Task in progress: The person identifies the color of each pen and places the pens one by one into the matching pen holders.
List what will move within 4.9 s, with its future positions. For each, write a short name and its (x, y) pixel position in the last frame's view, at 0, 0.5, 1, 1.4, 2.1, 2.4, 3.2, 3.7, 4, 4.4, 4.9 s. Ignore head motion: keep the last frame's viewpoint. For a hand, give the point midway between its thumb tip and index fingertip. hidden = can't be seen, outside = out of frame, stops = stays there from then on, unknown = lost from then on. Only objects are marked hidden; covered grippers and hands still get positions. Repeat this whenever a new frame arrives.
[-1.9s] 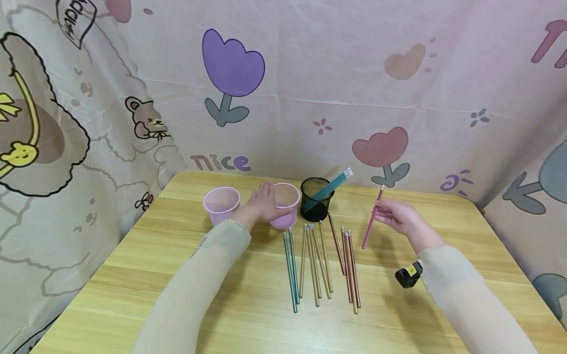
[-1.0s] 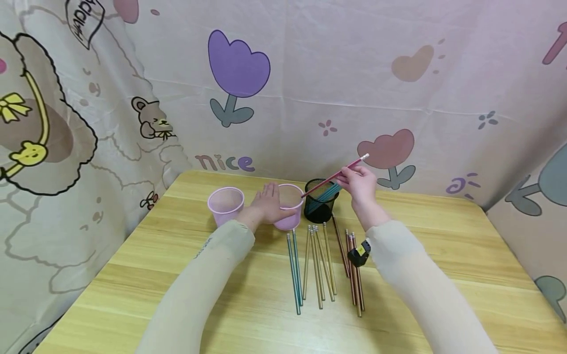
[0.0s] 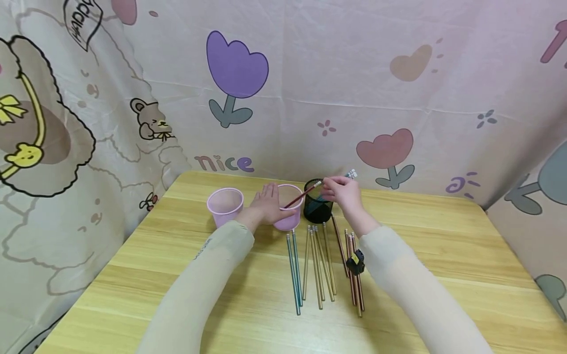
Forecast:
red pencil: (360, 277) (360, 277) (360, 277) (360, 277) (361, 269) (363, 266) (363, 250) (356, 215) (348, 198) (339, 180) (322, 180)
right hand: (321, 179) (342, 199) (358, 227) (357, 247) (356, 254) (356, 252) (357, 236) (361, 206) (355, 190) (344, 174) (324, 175)

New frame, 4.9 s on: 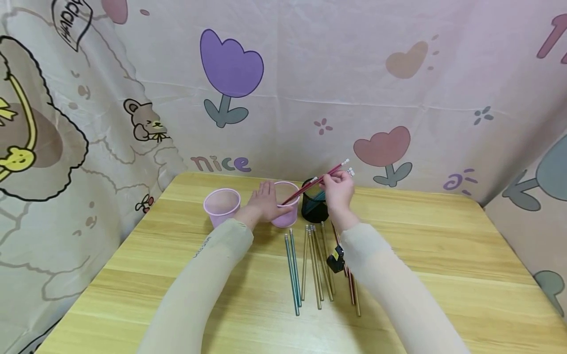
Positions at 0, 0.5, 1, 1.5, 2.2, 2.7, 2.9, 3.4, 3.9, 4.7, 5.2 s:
pink mesh pen holder: (222, 208) (222, 208) (222, 208) (222, 208) (222, 208) (222, 208) (222, 208) (222, 208) (222, 208) (230, 212) (241, 212)
red pencil: (319, 180) (303, 191) (296, 193) stops
gold pencil: (355, 287) (355, 287) (355, 287) (355, 287) (355, 273) (362, 264) (365, 256) (370, 249) (372, 247) (372, 233) (369, 220)
right hand: (321, 175) (310, 180) (327, 189) (350, 224) (350, 258) (353, 252) (355, 245) (362, 236) (364, 234) (371, 223) (374, 209)

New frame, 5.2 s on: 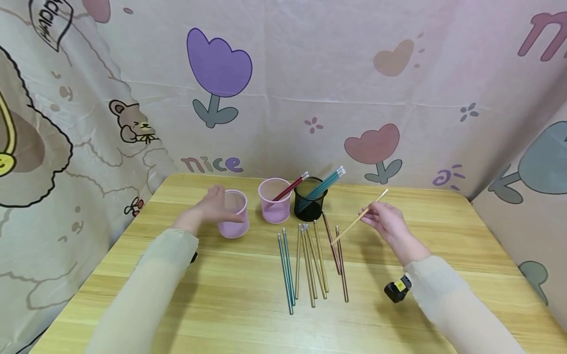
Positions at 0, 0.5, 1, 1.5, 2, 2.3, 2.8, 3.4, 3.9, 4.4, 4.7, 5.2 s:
pink mesh pen holder: (231, 213) (241, 215) (241, 216) (243, 216) (243, 216) (243, 215) (243, 215) (243, 215) (235, 209) (226, 203) (226, 203) (221, 201)
gold pencil: (359, 218) (346, 198) (325, 186) (282, 178) (265, 193) (259, 199) (251, 209) (229, 195) stops
right hand: (365, 207) (354, 190) (331, 176) (288, 170) (268, 184) (263, 189) (268, 193) (328, 211) (341, 237) (338, 245) stops

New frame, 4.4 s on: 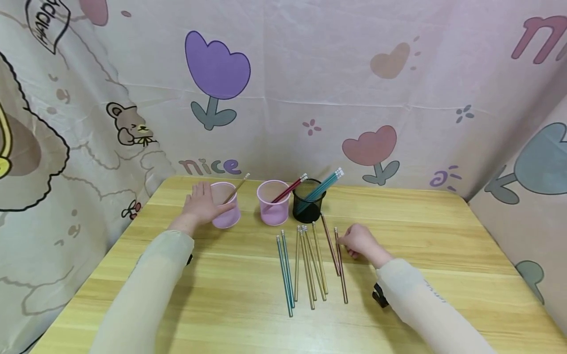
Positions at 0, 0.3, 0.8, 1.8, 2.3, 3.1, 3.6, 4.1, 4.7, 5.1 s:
red pencil: (341, 265) (342, 265) (349, 264) (353, 260) (354, 253) (355, 237) (346, 201) (325, 187) (303, 190) (297, 194)
left hand: (212, 191) (218, 189) (245, 195) (267, 192) (265, 198) stops
right hand: (337, 246) (337, 250) (339, 248) (342, 244) (347, 238) (355, 221) (354, 194) (331, 182) (307, 186) (299, 189)

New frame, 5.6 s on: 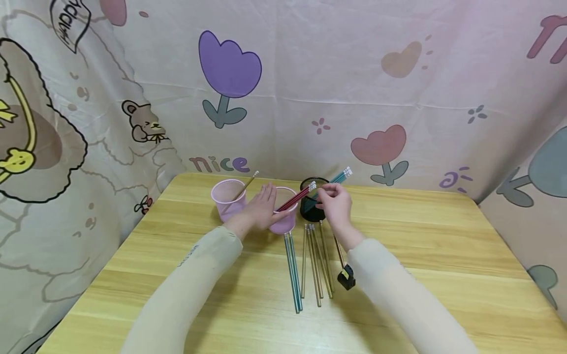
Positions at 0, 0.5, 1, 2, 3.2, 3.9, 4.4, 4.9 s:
red pencil: (340, 254) (340, 254) (340, 254) (347, 246) (353, 225) (338, 188) (327, 185) (309, 192)
right hand: (315, 189) (344, 205) (335, 226) (334, 235) (352, 214) (339, 181) (327, 179) (308, 187)

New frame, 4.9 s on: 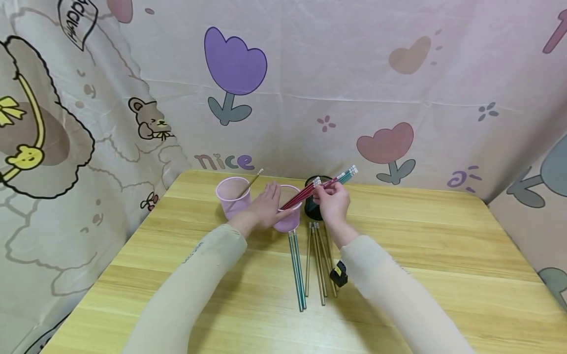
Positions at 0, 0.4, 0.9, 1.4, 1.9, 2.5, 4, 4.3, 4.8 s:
pink mesh pen holder: (286, 208) (287, 209) (287, 206) (288, 199) stops
pink mesh pen holder: (234, 198) (234, 198) (234, 198) (234, 198) (234, 198) (234, 198) (240, 203) (244, 207) (251, 208)
red pencil: (315, 191) (297, 200) (307, 184) stops
left hand: (281, 197) (281, 197) (281, 194) (283, 186) (284, 182) (286, 179) (231, 191) (235, 198) (243, 196)
right hand: (313, 186) (304, 194) (324, 205) (355, 212) (363, 213) (361, 214) (360, 217) (360, 218) (354, 219)

